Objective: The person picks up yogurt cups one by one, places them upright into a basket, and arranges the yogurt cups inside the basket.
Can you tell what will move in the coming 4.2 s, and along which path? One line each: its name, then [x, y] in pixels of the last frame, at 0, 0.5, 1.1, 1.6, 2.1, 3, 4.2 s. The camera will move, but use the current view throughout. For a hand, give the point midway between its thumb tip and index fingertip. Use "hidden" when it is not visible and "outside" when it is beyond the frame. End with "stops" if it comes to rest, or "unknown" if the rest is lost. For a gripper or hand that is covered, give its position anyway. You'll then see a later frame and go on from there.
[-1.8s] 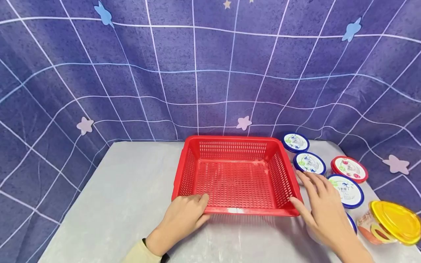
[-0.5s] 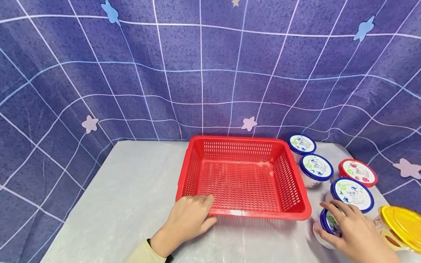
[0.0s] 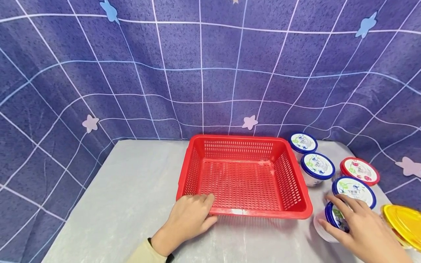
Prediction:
blue-lidded yogurt cup: [335, 221] [337, 214] [338, 205] [336, 197] [329, 186] [308, 170] [282, 162]
right hand: [318, 210] [320, 207] [323, 195] [321, 188] [312, 180] [293, 167] [267, 157]

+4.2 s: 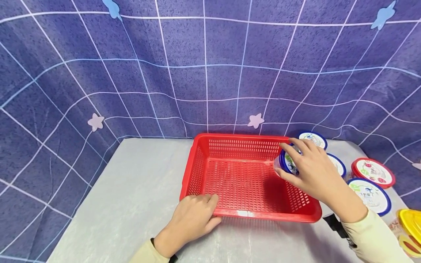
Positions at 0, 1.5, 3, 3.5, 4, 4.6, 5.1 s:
blue-lidded yogurt cup: [290, 163] [282, 163] [273, 163] stops
right hand: [273, 158] [266, 158] [257, 162] [256, 162] [262, 165] [296, 177] [328, 188]

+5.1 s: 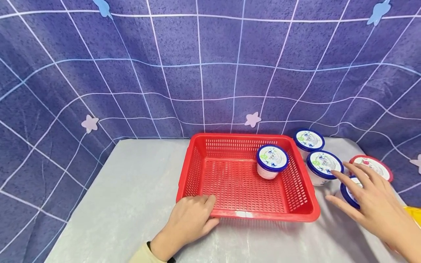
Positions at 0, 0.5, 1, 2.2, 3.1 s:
yellow-lidded fruit yogurt cup: [414, 216] [414, 216] [414, 216] [414, 216] [406, 235]
right hand: [326, 187] [333, 195] [348, 200] [388, 197] [394, 204]

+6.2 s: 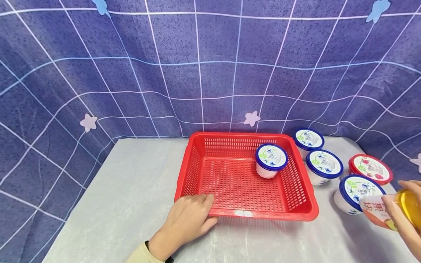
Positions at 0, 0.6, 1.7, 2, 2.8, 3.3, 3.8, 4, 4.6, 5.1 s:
yellow-lidded fruit yogurt cup: [393, 210] [371, 202] [345, 188] [336, 186] [313, 183] [294, 183] [287, 186] [285, 187] [283, 189] [282, 190]
right hand: [389, 189] [364, 185] [332, 178] [325, 178] [299, 177] [278, 179] [269, 183] [268, 185] [263, 185] [262, 187]

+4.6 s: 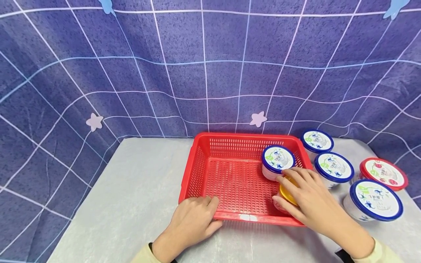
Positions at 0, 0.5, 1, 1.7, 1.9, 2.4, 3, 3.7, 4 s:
right hand: [270, 189] [269, 191] [265, 190] [264, 190] [267, 191] [277, 191] [299, 190] [316, 182] [330, 175]

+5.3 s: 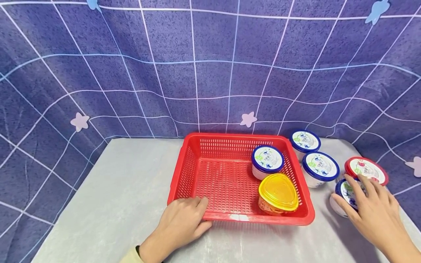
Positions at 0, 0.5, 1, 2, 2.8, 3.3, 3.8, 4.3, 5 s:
blue-lidded yogurt cup: [353, 197] [352, 198] [353, 203] [354, 201] [352, 193] [343, 185] [331, 176] [315, 169] [290, 160]
right hand: [333, 185] [334, 186] [337, 189] [334, 192] [334, 185] [327, 179] [316, 171] [303, 163] [282, 154]

